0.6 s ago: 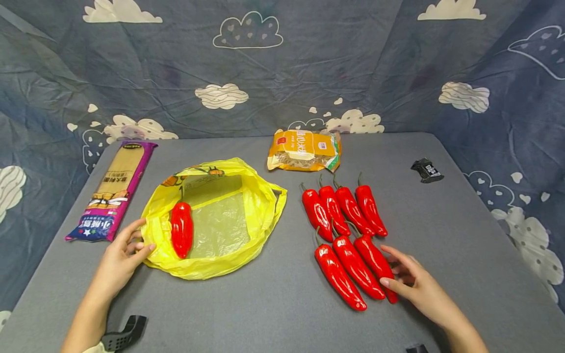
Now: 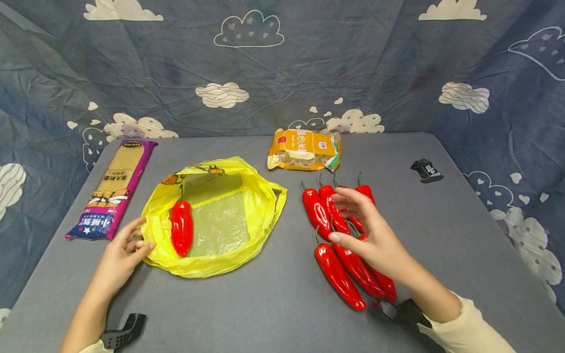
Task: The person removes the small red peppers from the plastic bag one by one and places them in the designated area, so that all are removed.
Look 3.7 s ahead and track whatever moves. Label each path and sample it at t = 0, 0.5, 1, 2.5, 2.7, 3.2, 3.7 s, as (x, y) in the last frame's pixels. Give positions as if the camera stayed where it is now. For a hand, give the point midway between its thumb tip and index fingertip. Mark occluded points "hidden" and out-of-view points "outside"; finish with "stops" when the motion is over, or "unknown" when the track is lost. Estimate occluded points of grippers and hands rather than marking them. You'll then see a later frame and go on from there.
red pepper: (181, 227) (181, 227) (181, 227) (202, 228) (212, 232) (287, 223) (392, 246)
right hand: (340, 214) (238, 205) (203, 214) (207, 221) (217, 225) (295, 220) (399, 239)

